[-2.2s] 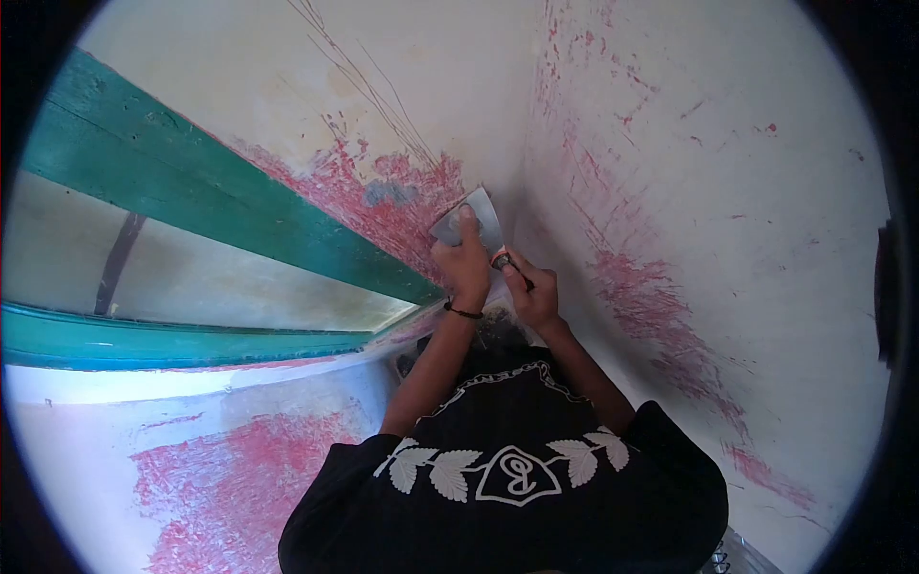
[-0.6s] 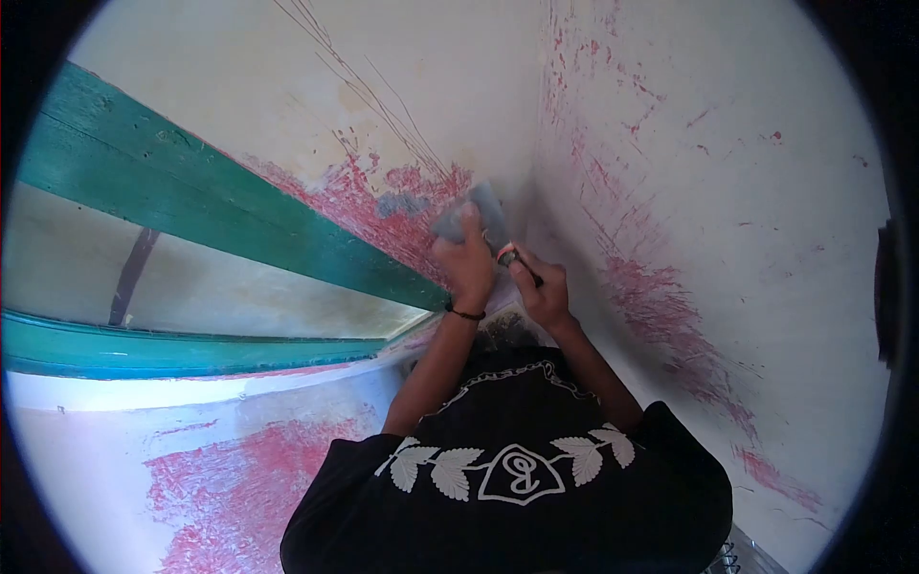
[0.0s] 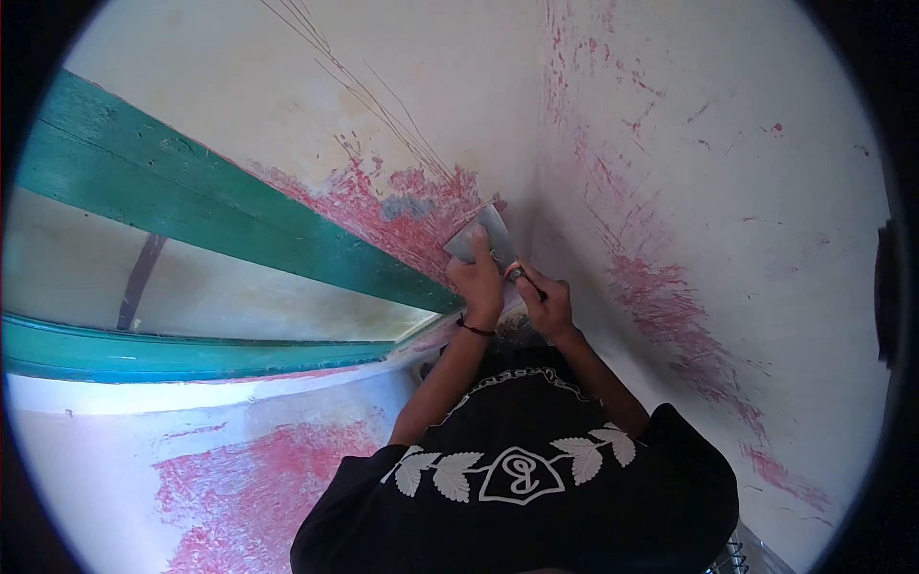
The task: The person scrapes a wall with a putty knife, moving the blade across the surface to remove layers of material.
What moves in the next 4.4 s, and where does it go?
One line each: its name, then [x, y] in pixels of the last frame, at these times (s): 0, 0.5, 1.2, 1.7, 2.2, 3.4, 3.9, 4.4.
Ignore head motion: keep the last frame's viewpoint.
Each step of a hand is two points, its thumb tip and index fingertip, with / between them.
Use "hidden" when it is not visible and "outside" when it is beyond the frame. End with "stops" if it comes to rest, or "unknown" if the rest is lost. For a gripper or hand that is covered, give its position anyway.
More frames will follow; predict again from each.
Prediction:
metal putty knife with black and orange handle: [497, 247] [498, 247] [498, 247] [502, 255] [497, 243] [496, 250] [496, 228] [497, 249]
left hand: [474, 225]/[488, 232] [486, 237]/[494, 239] [487, 228]/[497, 234] [488, 232]/[499, 238] [484, 222]/[492, 225] [482, 232]/[487, 234] [480, 206]/[488, 209] [479, 232]/[477, 233]
right hand: [521, 277]/[516, 258] [517, 281]/[515, 258] [518, 282]/[513, 259] [524, 296]/[524, 263] [518, 285]/[516, 257] [520, 291]/[516, 264] [523, 270]/[515, 242] [524, 291]/[517, 267]

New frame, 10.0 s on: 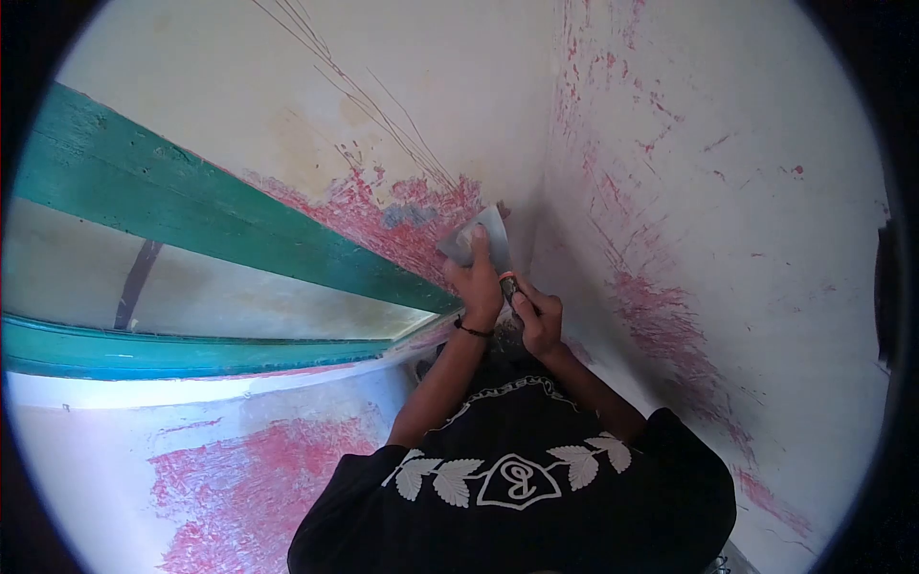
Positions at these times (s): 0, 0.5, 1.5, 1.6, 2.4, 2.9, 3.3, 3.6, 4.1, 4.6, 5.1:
metal putty knife with black and orange handle: [494, 251] [497, 248] [502, 249] [500, 252] [506, 247] [510, 238] [504, 247] [513, 226] [499, 253] [503, 245] [497, 251]
left hand: [478, 227]/[489, 231] [479, 228]/[490, 224] [484, 227]/[494, 237] [485, 227]/[493, 236] [491, 219]/[497, 230] [492, 214]/[500, 224] [488, 224]/[497, 234] [495, 203]/[502, 211] [487, 230]/[494, 240] [490, 219]/[494, 227] [484, 229]/[493, 239]
right hand: [519, 293]/[511, 268] [520, 292]/[513, 270] [524, 292]/[517, 270] [524, 291]/[515, 270] [527, 285]/[516, 267] [530, 280]/[519, 260] [527, 286]/[512, 270] [534, 271]/[518, 253] [520, 293]/[509, 274] stops

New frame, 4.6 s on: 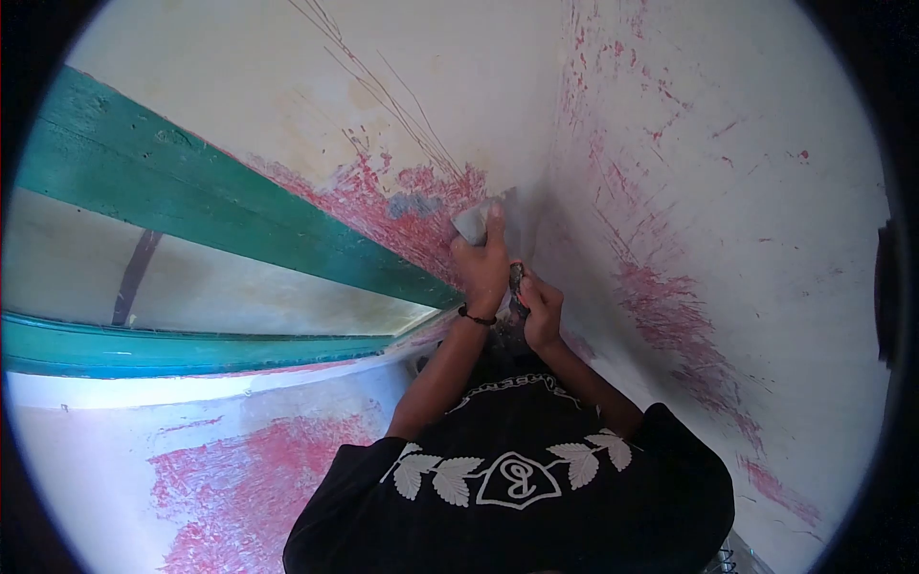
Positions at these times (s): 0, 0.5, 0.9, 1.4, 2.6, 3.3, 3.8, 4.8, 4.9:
metal putty knife with black and orange handle: [508, 237] [502, 243] [516, 221] [502, 246] [510, 242] [492, 259] [489, 242] [493, 253] [489, 245]
left hand: [496, 210]/[499, 219] [489, 220]/[497, 231] [503, 193]/[506, 204] [487, 217]/[495, 228] [500, 211]/[504, 224] [476, 237]/[484, 244] [469, 224]/[480, 234] stops
right hand: [528, 278]/[514, 261] [524, 284]/[513, 265] [532, 263]/[520, 245] [520, 283]/[505, 270] [529, 282]/[509, 271] [512, 301]/[509, 276] [511, 288]/[509, 262] [520, 287]/[513, 264] [520, 285]/[512, 260]

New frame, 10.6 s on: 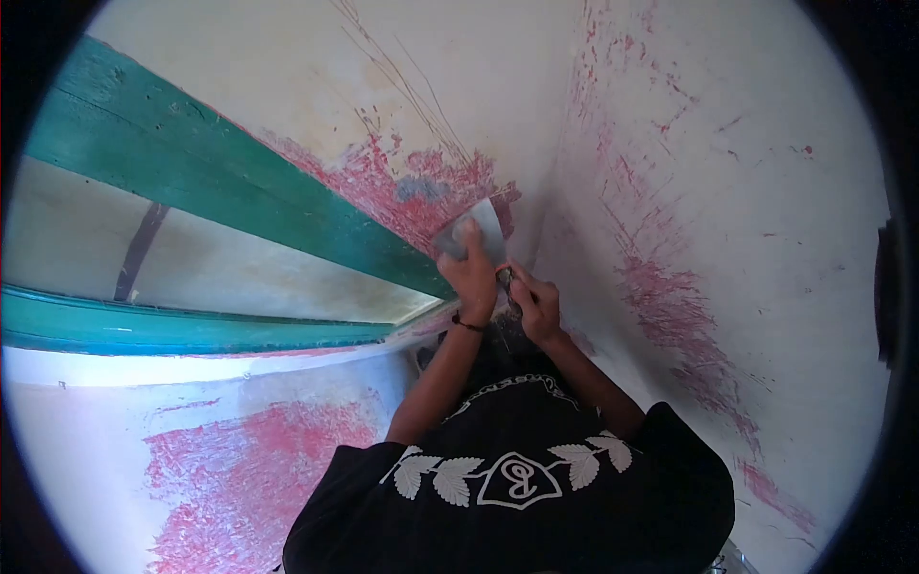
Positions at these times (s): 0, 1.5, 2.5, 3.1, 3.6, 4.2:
metal putty knife with black and orange handle: [490, 244] [516, 213] [505, 228] [496, 211] [500, 226] [500, 220]
left hand: [469, 221]/[480, 229] [503, 197]/[518, 199] [491, 211]/[510, 215] [485, 190]/[504, 198] [488, 204]/[499, 206] [487, 203]/[500, 210]
right hand: [517, 281]/[510, 257] [531, 259]/[529, 226] [532, 268]/[525, 236] [525, 256]/[518, 224] [526, 267]/[517, 236] [528, 268]/[515, 240]

